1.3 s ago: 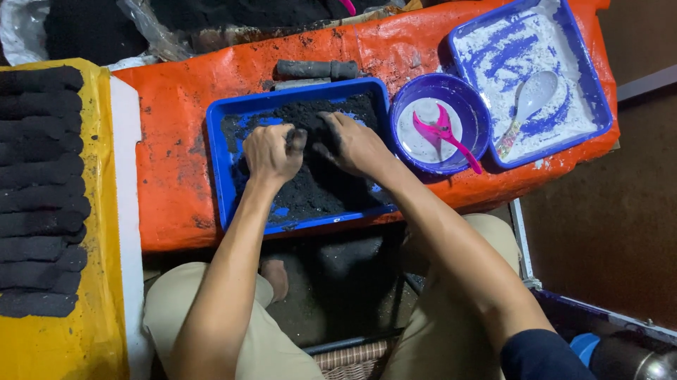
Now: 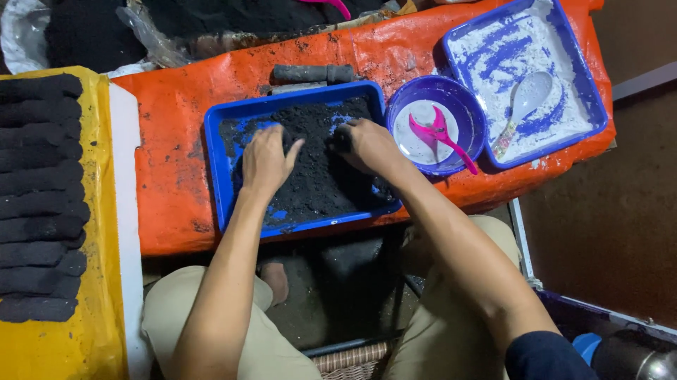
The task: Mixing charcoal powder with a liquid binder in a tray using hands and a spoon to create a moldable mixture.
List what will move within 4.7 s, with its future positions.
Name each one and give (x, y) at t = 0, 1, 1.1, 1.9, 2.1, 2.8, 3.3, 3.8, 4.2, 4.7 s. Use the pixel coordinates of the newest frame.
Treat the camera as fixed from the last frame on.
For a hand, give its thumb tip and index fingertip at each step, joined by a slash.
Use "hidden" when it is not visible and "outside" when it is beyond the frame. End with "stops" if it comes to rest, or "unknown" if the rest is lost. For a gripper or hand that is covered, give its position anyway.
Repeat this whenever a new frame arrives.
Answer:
left hand: (301, 143)/(286, 140) (328, 160)/(308, 135) (325, 160)/(307, 139) (308, 143)/(302, 153) (300, 139)/(301, 140) (302, 139)/(287, 162) (294, 144)/(302, 140) (297, 138)/(298, 128) (295, 144)/(293, 140) (291, 142)/(297, 142)
right hand: (342, 154)/(345, 139) (306, 199)/(305, 130) (307, 200)/(305, 132) (320, 172)/(315, 150) (327, 157)/(319, 135) (325, 140)/(332, 138) (335, 138)/(338, 130) (328, 148)/(322, 120) (339, 139)/(338, 128) (327, 135)/(330, 122)

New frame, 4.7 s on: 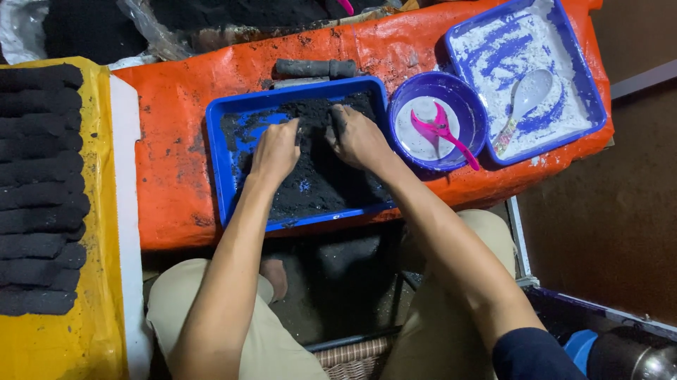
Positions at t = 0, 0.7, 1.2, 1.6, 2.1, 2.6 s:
left hand: (294, 137)/(300, 136) (290, 156)/(243, 140) (333, 169)/(309, 132) (315, 148)/(310, 141) (310, 121)/(303, 138) (304, 142)/(305, 115)
right hand: (330, 130)/(333, 116) (336, 184)/(347, 113) (315, 187)/(312, 118) (311, 175)/(316, 147) (328, 162)/(322, 137) (323, 136)/(325, 128)

